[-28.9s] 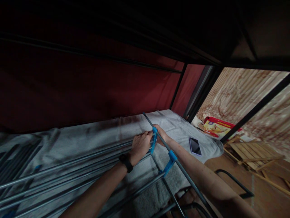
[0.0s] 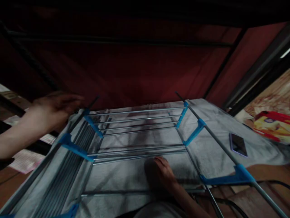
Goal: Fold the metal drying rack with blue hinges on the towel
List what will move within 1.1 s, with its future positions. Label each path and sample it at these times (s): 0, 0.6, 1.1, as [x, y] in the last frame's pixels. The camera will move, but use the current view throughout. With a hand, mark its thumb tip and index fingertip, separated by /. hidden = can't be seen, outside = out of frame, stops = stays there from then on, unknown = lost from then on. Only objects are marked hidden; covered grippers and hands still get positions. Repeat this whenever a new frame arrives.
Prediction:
metal drying rack with blue hinges: [143, 153] [144, 149] [146, 147]
right hand: [159, 167]/[152, 161] [186, 156]/[187, 149] [187, 149]/[189, 141]

